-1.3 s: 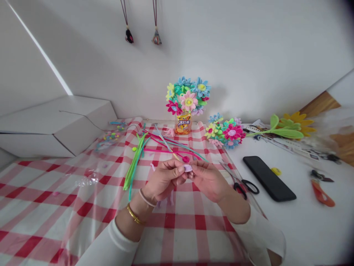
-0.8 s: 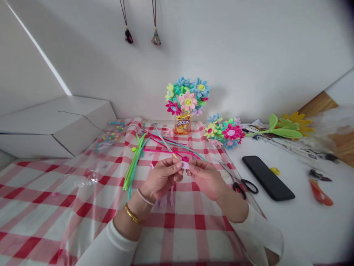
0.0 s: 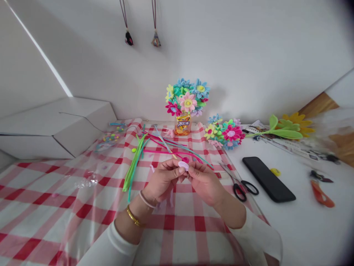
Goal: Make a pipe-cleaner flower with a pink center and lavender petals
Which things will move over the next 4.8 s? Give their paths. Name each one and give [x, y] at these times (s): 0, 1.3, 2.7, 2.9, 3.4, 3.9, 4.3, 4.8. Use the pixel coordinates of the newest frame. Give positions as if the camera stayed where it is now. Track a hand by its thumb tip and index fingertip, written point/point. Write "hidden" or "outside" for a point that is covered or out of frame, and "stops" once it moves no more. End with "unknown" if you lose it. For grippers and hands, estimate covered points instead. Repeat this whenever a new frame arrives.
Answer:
left hand: [186, 169]/[186, 167] [180, 161]/[181, 161] [181, 164]/[182, 165] [181, 163]/[183, 166] [187, 169]/[185, 170] [185, 167]/[186, 166] [182, 163]/[184, 166] [182, 166]/[181, 171]
right hand: [190, 168]/[189, 172] [188, 170]/[184, 169] [191, 164]/[187, 162] [189, 165]/[187, 162] [188, 169]/[186, 172] [190, 166]/[189, 170] [189, 167]/[189, 171] [188, 171]/[188, 175]

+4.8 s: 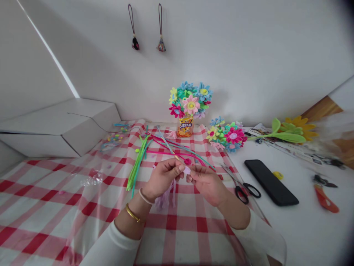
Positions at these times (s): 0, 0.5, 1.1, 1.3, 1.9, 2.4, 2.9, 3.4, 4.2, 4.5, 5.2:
lavender pipe-cleaner petal: [186, 171] [186, 177] [186, 173] [185, 172] [189, 175] [190, 179] [190, 179] hidden hidden hidden hidden
lavender pipe-cleaner strip: hidden hidden hidden hidden hidden hidden [177, 188] [177, 177] [186, 176] stops
left hand: [185, 166]/[184, 172] [187, 170]/[185, 171] [188, 170]/[187, 172] [185, 166]/[186, 170] [171, 168]/[166, 172] [170, 179]/[169, 181] [186, 175]/[180, 180] [183, 174]/[181, 176] [188, 170]/[192, 172] [188, 167]/[193, 170] [190, 168]/[191, 174]
right hand: [191, 172]/[191, 176] [188, 173]/[188, 175] [189, 171]/[187, 173] [190, 170]/[188, 172] [195, 170]/[191, 173] [198, 164]/[194, 166] [192, 168]/[185, 165] [191, 172]/[186, 172] [190, 170]/[189, 174] [191, 167]/[188, 169] [190, 168]/[187, 172]

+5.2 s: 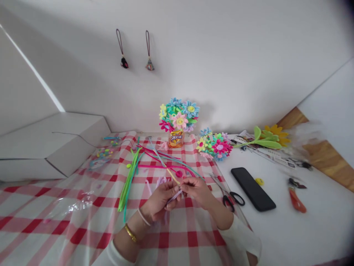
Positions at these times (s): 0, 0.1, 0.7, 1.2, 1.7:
right hand: [180, 186]/[177, 190] [184, 186]/[182, 187] [241, 185]/[249, 174] [234, 180]/[244, 171] [247, 185]/[253, 175]

